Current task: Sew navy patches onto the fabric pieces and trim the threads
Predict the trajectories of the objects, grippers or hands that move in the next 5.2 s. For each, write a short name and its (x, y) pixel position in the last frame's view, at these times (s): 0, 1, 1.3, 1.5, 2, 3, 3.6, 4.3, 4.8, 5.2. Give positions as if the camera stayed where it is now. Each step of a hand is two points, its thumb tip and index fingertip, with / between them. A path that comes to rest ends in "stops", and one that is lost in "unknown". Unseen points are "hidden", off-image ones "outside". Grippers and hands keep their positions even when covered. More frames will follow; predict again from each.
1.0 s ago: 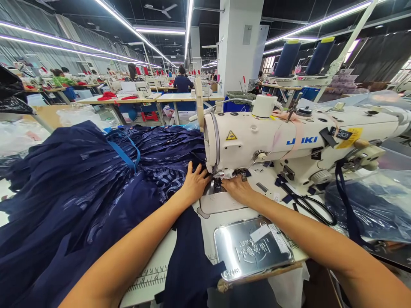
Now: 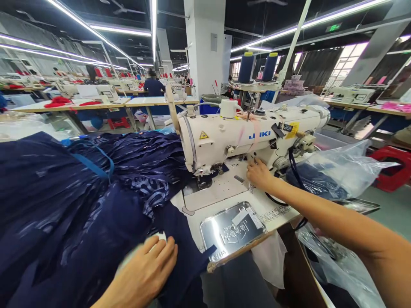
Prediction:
navy fabric piece: (180, 244) (198, 214) (177, 198) (175, 204) (181, 205) (185, 195) (186, 190) (188, 185) (189, 183) (191, 184)
small navy patch: hidden (221, 187) (220, 188) (220, 188) (205, 187) (202, 188) hidden hidden hidden hidden
left hand: (165, 259)/(177, 252) (204, 208)/(201, 216) (200, 195)/(202, 198) (197, 203)/(203, 198) (200, 212)/(207, 204) (197, 205)/(201, 204) (201, 201)/(204, 199) (203, 197)/(205, 191) (190, 194)/(196, 191) (196, 199)/(203, 192)
right hand: (249, 174)/(249, 178) (224, 186)/(219, 186) (222, 188)/(218, 188) (223, 188)/(224, 191) (208, 187)/(208, 191) (209, 192)/(203, 191) (211, 187)/(203, 187) (211, 185)/(202, 183) (205, 192)/(203, 192) (209, 190)/(203, 194)

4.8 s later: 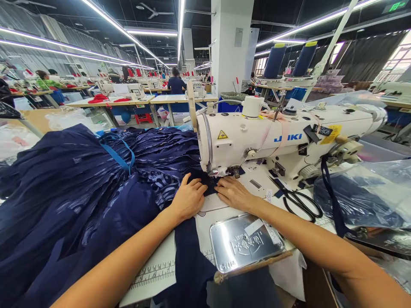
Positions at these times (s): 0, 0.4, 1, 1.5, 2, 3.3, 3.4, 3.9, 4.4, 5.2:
navy fabric piece: (202, 181) (204, 182) (204, 181) (202, 180) (202, 179) (195, 175) (196, 174) (197, 175) (198, 173) hidden
navy fabric piece: (191, 262) (191, 262) (191, 262) (191, 262) (191, 262) (191, 262) (191, 262) (191, 262) (191, 262) (195, 236)
left hand: (202, 193)/(208, 190) (207, 198)/(215, 192) (203, 197)/(213, 194) (199, 197)/(211, 193) (199, 192)/(210, 189) (198, 185)/(208, 179) (198, 185)/(208, 179) (199, 183)/(209, 177) (200, 181)/(209, 177) (181, 244)/(198, 241)
right hand: (218, 193)/(215, 192) (221, 191)/(216, 194) (221, 192)/(215, 194) (220, 193)/(214, 194) (218, 193)/(213, 189) (220, 183)/(218, 184) (220, 183)/(218, 184) (219, 183)/(219, 184) (218, 182)/(219, 183) (256, 192)/(257, 195)

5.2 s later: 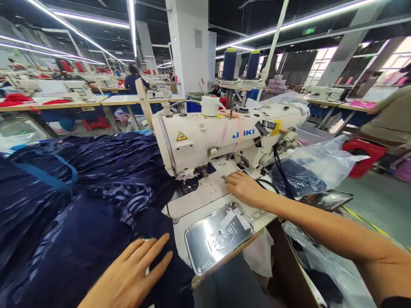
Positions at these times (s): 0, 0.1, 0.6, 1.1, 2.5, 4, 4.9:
navy fabric piece: (164, 252) (164, 256) (158, 270) (171, 239) (177, 231) (172, 207) (174, 199)
small navy patch: hidden hidden hidden hidden (198, 193) (190, 189) (188, 191)
left hand: (152, 265)/(173, 254) (157, 278)/(171, 268) (148, 289)/(165, 278) (183, 233)/(187, 239) (184, 223)/(179, 242) (189, 216)/(193, 210) (188, 211)/(192, 206)
right hand: (227, 189)/(229, 192) (241, 185)/(243, 188) (247, 183)/(243, 187) (222, 187)/(222, 192) (211, 185)/(209, 185) (193, 192)/(193, 195) (197, 192)/(189, 192)

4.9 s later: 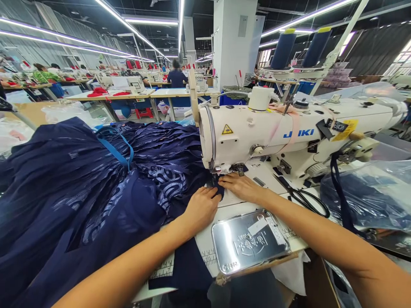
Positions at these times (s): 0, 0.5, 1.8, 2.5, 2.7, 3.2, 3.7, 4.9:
navy fabric piece: (205, 188) (204, 184) (208, 180) (206, 179) (207, 179) (205, 178) (201, 172) (199, 169)
left hand: (216, 203)/(220, 199) (216, 198)/(219, 196) (206, 194)/(215, 189) (200, 195)/(215, 191) (201, 195)/(215, 191) (201, 191)/(214, 188) (201, 183)/(213, 182) (201, 179)/(209, 176)

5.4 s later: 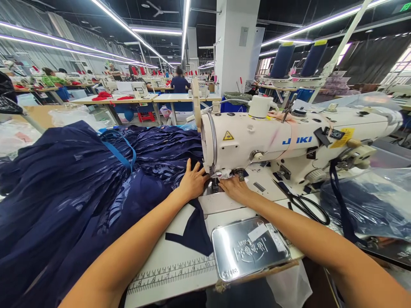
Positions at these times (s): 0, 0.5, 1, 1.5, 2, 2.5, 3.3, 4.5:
navy fabric piece: (196, 233) (196, 233) (195, 242) (210, 188) (217, 197) (215, 195) (213, 195) (212, 193)
left hand: (203, 180)/(212, 178) (195, 204)/(209, 201) (202, 241)/(194, 248) (217, 203)/(220, 207) (212, 211)/(224, 204) (215, 213)/(223, 207) (214, 214)/(222, 209) (212, 215)/(218, 211)
right hand: (221, 183)/(219, 181) (232, 183)/(229, 185) (269, 174)/(267, 177) (241, 183)/(240, 183) (233, 198)/(233, 203) (226, 192)/(226, 197) (225, 199)/(221, 201) (226, 198)/(219, 196)

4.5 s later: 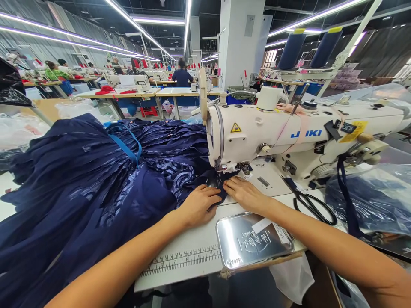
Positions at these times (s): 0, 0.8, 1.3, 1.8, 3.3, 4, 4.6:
navy fabric piece: (215, 187) (214, 180) (213, 177) (213, 179) (214, 179) (215, 179) (212, 177)
left hand: (216, 207)/(222, 204) (221, 197)/(225, 194) (222, 195)/(226, 187) (198, 184)/(210, 186) (208, 192)/(212, 192) (215, 191)/(220, 187) (208, 195)/(219, 188)
right hand: (229, 191)/(222, 189) (231, 183)/(221, 180) (230, 182)/(221, 177) (225, 184)/(222, 184) (253, 164)/(253, 171) (229, 185)/(222, 187) (228, 187)/(221, 189)

